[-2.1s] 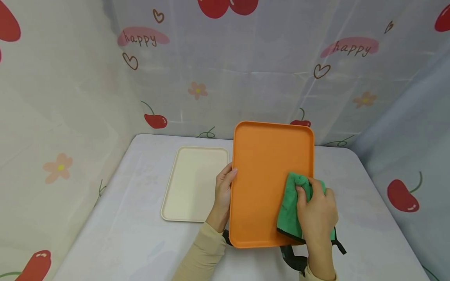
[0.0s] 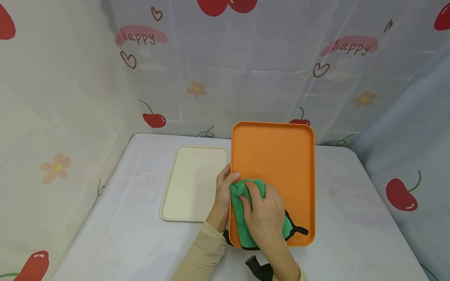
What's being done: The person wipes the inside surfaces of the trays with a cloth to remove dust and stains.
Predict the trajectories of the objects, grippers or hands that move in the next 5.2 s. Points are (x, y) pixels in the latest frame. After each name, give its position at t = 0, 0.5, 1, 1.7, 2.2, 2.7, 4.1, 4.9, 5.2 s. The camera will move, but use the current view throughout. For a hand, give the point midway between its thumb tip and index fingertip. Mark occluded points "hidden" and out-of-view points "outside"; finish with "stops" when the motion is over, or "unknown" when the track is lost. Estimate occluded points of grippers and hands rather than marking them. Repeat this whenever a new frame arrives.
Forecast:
orange tray: (273, 183) (273, 183) (270, 182) (268, 181) (269, 181) (269, 180) (265, 179) stops
green cloth: (253, 214) (254, 213) (283, 213) (296, 213) (280, 216) (250, 221) (277, 216) (291, 218) (277, 221)
right hand: (246, 189) (247, 189) (281, 187) (302, 188) (280, 191) (243, 197) (274, 192) (296, 193) (278, 196)

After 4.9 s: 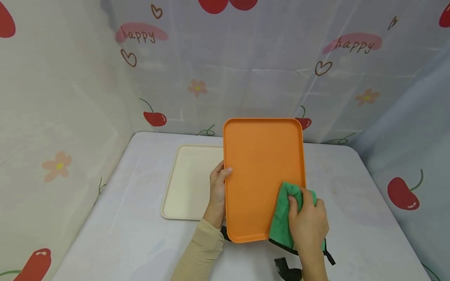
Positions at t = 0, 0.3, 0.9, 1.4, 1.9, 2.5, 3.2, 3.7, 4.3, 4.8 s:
green cloth: (292, 218) (279, 221) (250, 231) (250, 231) (268, 228) (299, 226) (286, 229) (266, 235) (252, 243) (252, 243)
right hand: (297, 193) (279, 196) (241, 206) (241, 206) (261, 203) (298, 199) (287, 204) (259, 210) (240, 218) (239, 221)

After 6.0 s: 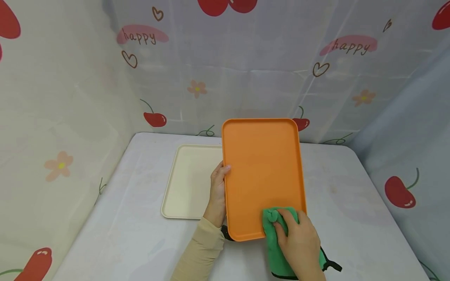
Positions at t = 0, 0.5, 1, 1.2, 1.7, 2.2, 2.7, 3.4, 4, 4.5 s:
green cloth: (287, 241) (313, 232) (336, 223) (338, 223) (331, 225) (329, 228) (322, 229) (315, 230) (313, 228) (310, 229)
left hand: (234, 162) (233, 161) (230, 159) (233, 161) (240, 165) (243, 169) (242, 169) (201, 163) (160, 174) (172, 179)
right hand: (278, 217) (308, 209) (342, 199) (346, 199) (339, 202) (336, 205) (328, 207) (320, 206) (319, 205) (316, 205)

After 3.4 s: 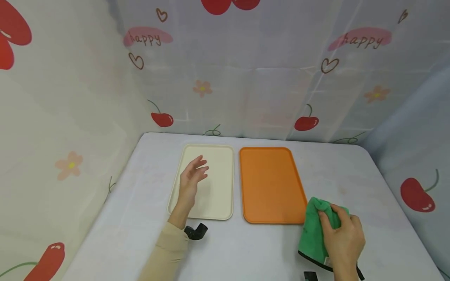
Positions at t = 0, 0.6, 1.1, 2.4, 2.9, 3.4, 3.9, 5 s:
cream tray: (204, 182) (204, 182) (204, 182) (206, 183) (208, 182) (209, 184) (209, 179) (246, 173)
green cloth: (322, 233) (320, 231) (317, 232) (315, 233) (315, 232) (314, 232) (310, 232) (305, 176)
left hand: (205, 162) (166, 173) (178, 178) (180, 174) (184, 171) (186, 170) (185, 165) (210, 160)
right hand: (328, 209) (327, 207) (323, 208) (321, 209) (320, 209) (320, 209) (316, 207) (313, 150)

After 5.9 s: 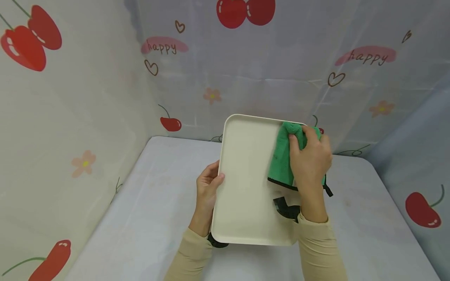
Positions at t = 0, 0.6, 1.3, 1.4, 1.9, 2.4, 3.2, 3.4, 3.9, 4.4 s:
green cloth: (292, 156) (267, 154) (254, 157) (255, 157) (270, 157) (291, 160) (285, 162) (279, 162) (251, 170) (249, 171)
left hand: (225, 169) (230, 170) (234, 172) (233, 171) (226, 169) (221, 168) (226, 169) (227, 169) (231, 171) (232, 170)
right hand: (299, 130) (267, 129) (252, 132) (252, 132) (270, 133) (297, 135) (296, 138) (287, 138) (250, 144) (246, 146)

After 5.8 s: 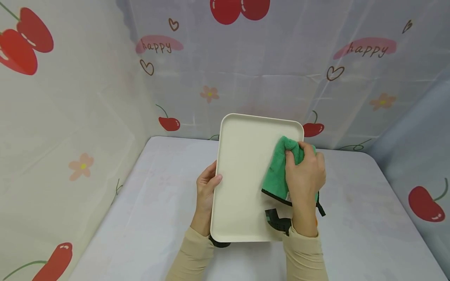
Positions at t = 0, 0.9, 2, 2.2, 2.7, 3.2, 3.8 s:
green cloth: (285, 172) (269, 173) (246, 181) (248, 181) (266, 179) (283, 177) (281, 178)
right hand: (296, 146) (276, 149) (242, 155) (243, 156) (267, 153) (291, 153) (291, 154)

